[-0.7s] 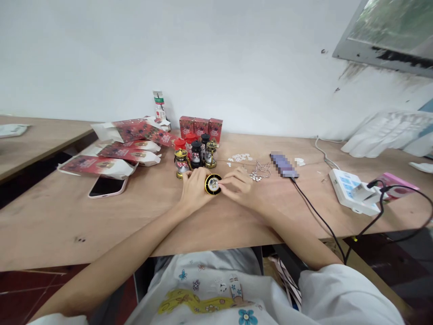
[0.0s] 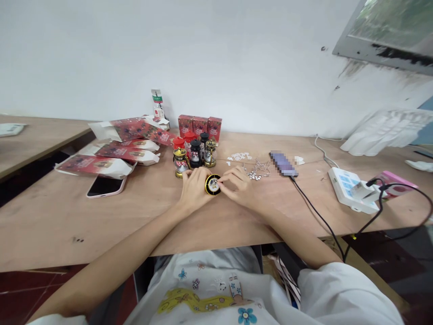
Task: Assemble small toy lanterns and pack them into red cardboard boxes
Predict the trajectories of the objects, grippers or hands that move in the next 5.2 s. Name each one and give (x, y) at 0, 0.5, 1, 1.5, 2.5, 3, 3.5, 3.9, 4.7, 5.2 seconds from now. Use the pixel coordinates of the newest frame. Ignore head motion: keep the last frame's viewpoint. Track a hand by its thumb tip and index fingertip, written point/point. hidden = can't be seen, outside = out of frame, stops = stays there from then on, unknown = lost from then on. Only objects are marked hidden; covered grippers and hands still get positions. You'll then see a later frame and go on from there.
white battery cover: hidden hidden hidden hidden hidden (233, 155) (216, 171) (212, 179) (211, 180) (213, 186)
left hand: (217, 185)/(212, 179) (215, 184)/(208, 176) (215, 185)/(208, 176) (215, 185)/(209, 175) (215, 185)/(211, 173) (214, 185)/(211, 173) (212, 183)/(208, 170) (216, 183)/(210, 172) (213, 182)/(210, 172) (214, 184)/(213, 178)
right hand: (219, 181)/(218, 185) (224, 180)/(217, 177) (244, 173)/(240, 173) (245, 166)/(244, 165) (239, 161)/(238, 161) (233, 156)/(231, 154) (217, 175)/(217, 166) (214, 183)/(214, 186) (213, 185)/(209, 186) (208, 190)/(217, 176)

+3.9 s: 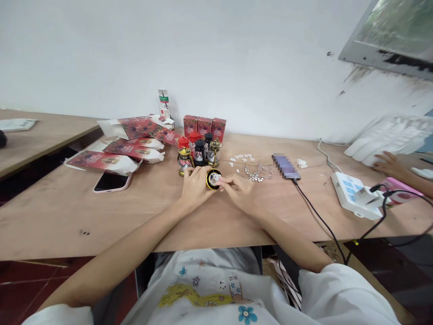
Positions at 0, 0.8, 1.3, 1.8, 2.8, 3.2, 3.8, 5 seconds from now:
right hand: (218, 183)/(217, 185) (217, 184)/(213, 185) (212, 189)/(220, 176) (209, 194)/(214, 183) (245, 172)/(237, 163) (242, 173)/(233, 167) (231, 170)/(232, 165) (218, 188)/(216, 169)

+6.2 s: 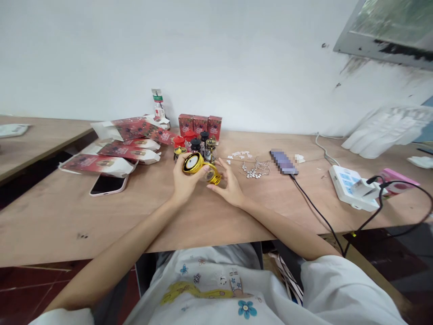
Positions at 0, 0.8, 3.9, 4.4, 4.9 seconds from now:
gold toy lantern: (202, 169) (222, 166) (224, 158) stops
red cardboard box: (129, 153) (129, 153) (184, 174) (207, 190) (202, 179)
left hand: (207, 165)/(196, 158) (211, 171)/(210, 178) (170, 169)/(171, 158) (203, 190)/(213, 179) (211, 179)/(199, 144)
right hand: (209, 186)/(217, 159) (223, 167)/(222, 161) (201, 190)/(222, 136) (227, 187)/(217, 170) (221, 179)/(216, 181)

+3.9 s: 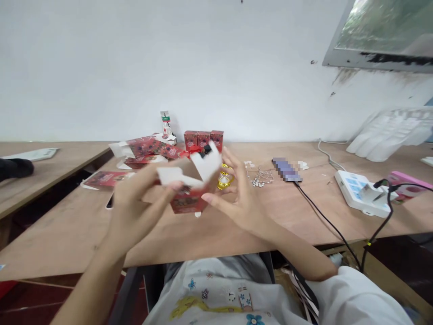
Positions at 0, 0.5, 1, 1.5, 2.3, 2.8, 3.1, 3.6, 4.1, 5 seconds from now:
red cardboard box: (190, 185) (212, 200) (207, 190) (204, 182) (212, 187) (208, 187) (209, 193) (204, 194) (191, 180) (200, 180)
left hand: (178, 181)/(179, 172) (207, 199)/(216, 189) (214, 189)/(203, 158) (197, 178)/(199, 169) (210, 186)/(214, 180) (219, 191)/(211, 181) (222, 196)/(214, 181) (225, 226)/(213, 201) (193, 174)/(178, 151) (206, 185)/(187, 155)
right hand: (205, 199)/(222, 150) (230, 195)/(220, 180) (224, 188)/(220, 191) (221, 184)/(217, 179) (218, 180)/(211, 165) (229, 169)/(215, 170) (218, 187)/(220, 178) (212, 212)/(201, 174) (205, 197)/(196, 179) unknown

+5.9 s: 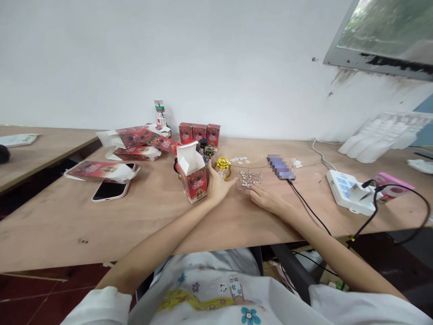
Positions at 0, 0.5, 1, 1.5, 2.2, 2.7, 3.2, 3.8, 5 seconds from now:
gold toy lantern: (223, 169) (223, 168) (229, 171) (230, 171) (233, 171) (207, 204) (205, 204) (201, 202) (204, 206)
left hand: (235, 179)/(213, 159) (231, 175)/(219, 167) (237, 179)/(225, 171) (237, 179)/(226, 171) (239, 184)/(227, 163) (210, 219)/(204, 198) (209, 218)/(201, 196) (207, 214)/(203, 194) (211, 220)/(206, 200)
right hand: (251, 193)/(244, 194) (267, 164)/(268, 162) (269, 165)/(269, 160) (269, 167)/(267, 161) (248, 190)/(247, 185) (239, 219)/(230, 197) (228, 210)/(229, 198) (225, 215)/(223, 189) (230, 221)/(226, 191)

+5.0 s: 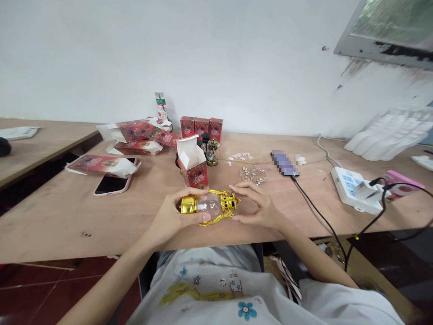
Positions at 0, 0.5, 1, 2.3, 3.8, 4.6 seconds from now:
gold toy lantern: (209, 205) (210, 207) (209, 211) (230, 183) (204, 160) (212, 175)
red cardboard box: (194, 166) (194, 166) (194, 166) (194, 166) (202, 175) (210, 181)
left hand: (213, 216)/(208, 196) (214, 220)/(208, 199) (213, 225)/(209, 201) (235, 195)/(221, 181) (209, 178)/(196, 152) (213, 184)/(214, 155)
right hand: (233, 218)/(229, 187) (234, 221)/(227, 190) (237, 222)/(226, 195) (248, 205)/(228, 173) (204, 171)/(203, 156) (223, 156)/(224, 146)

